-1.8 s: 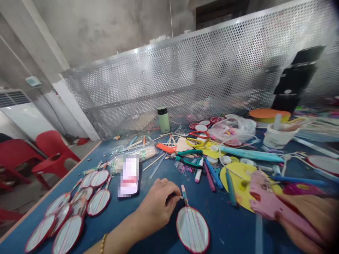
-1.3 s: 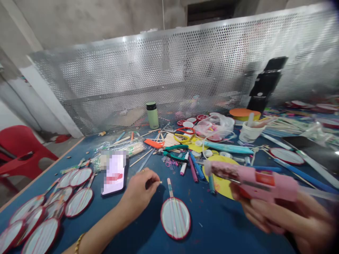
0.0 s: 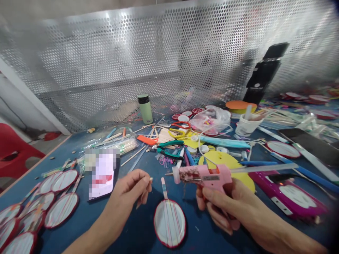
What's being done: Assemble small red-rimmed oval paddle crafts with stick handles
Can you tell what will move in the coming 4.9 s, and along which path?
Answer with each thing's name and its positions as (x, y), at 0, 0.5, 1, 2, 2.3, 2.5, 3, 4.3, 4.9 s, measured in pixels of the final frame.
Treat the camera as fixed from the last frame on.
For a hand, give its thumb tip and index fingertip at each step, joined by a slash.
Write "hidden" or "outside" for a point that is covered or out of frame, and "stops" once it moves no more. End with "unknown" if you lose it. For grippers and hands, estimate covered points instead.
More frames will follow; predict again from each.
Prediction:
pink hot glue gun: (212, 179) (210, 179) (209, 179) (205, 184) (205, 183) (205, 185) (208, 188) stops
tiny wooden peg: (151, 179) (153, 180) (154, 180) (159, 188) (158, 185) (157, 184) (158, 186) (158, 185) (159, 188)
left hand: (149, 176)/(150, 189) (154, 181)/(153, 184) (155, 181)/(154, 185) (157, 187)/(157, 191) (158, 186)/(157, 190) (157, 184)/(157, 190) (159, 186)/(159, 192) (158, 183)/(157, 195) (161, 185)/(159, 194)
right hand: (197, 185)/(201, 208) (199, 186)/(201, 206) (199, 185)/(199, 205) (195, 197)/(199, 209) (196, 199)/(199, 210) (194, 199)/(200, 210) (192, 203)/(202, 214) (197, 197)/(200, 216) (198, 198)/(201, 218)

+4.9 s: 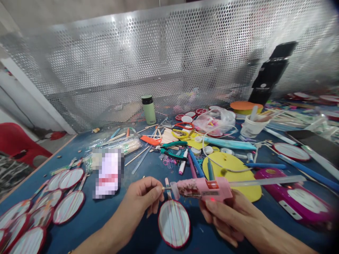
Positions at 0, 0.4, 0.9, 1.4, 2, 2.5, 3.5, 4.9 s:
pink hot glue gun: (211, 190) (211, 190) (211, 190) (211, 189) (211, 189) (211, 189) (211, 189) (217, 186)
left hand: (165, 185)/(163, 195) (165, 185)/(163, 197) (165, 185)/(163, 197) (165, 186)/(164, 198) (166, 186)/(164, 195) (165, 186)/(163, 194) (164, 185)/(162, 193) (160, 182)/(162, 186)
right hand: (203, 199)/(206, 219) (203, 199)/(207, 219) (202, 199)/(209, 220) (203, 200)/(211, 222) (202, 199)/(212, 221) (202, 199)/(212, 221) (204, 199)/(213, 224) (209, 194)/(216, 217)

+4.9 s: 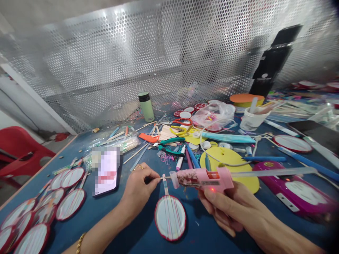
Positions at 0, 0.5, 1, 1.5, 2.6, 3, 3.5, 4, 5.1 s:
left hand: (157, 179)/(160, 182) (156, 179)/(161, 181) (157, 179)/(162, 180) (157, 180)/(159, 183) (164, 201)/(161, 186) (178, 245)/(164, 190) (173, 236)/(169, 191) (171, 234)/(167, 191) (167, 229)/(165, 192)

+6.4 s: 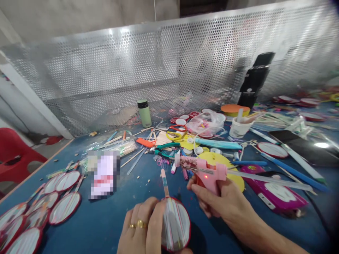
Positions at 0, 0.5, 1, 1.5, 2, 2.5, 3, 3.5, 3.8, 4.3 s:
pink hot glue gun: (208, 173) (207, 178) (205, 178) (205, 178) (203, 180) (202, 183) (203, 184) (203, 185) (202, 184) (203, 182)
red-rimmed oval paddle with stick handle: hidden (183, 213) (182, 214) (183, 217) (182, 219) stops
tiny wooden peg: hidden (165, 170) (163, 173) (161, 175) (161, 177) (159, 179) (160, 180) (160, 180) (159, 179) (159, 177)
right hand: (188, 182)/(191, 186) (186, 194)/(187, 191) (183, 197)/(187, 196) (184, 199)/(187, 199) (183, 200)/(187, 199) (182, 201)/(186, 199) (182, 204)/(185, 200) (181, 205)/(185, 203) (181, 203)/(185, 201) (183, 200)/(185, 199)

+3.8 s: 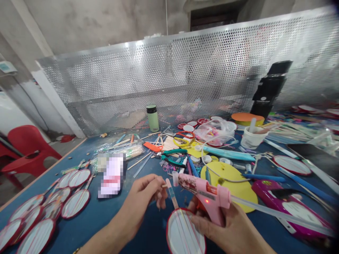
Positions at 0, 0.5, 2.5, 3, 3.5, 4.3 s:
pink hot glue gun: (210, 195) (211, 193) hidden (224, 184) (230, 184) (233, 182)
red-rimmed oval paddle with stick handle: (186, 233) (186, 231) (144, 198) (166, 194) (177, 182) (176, 181)
left hand: (163, 178)/(168, 190) (154, 178)/(161, 188) (141, 190)/(137, 199) (162, 185)/(158, 194) (170, 175)/(166, 181) (156, 162)/(158, 167)

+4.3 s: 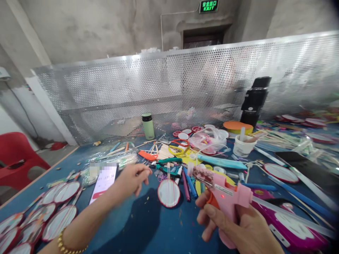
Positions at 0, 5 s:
left hand: (150, 172)/(151, 178) (148, 202)/(152, 211)

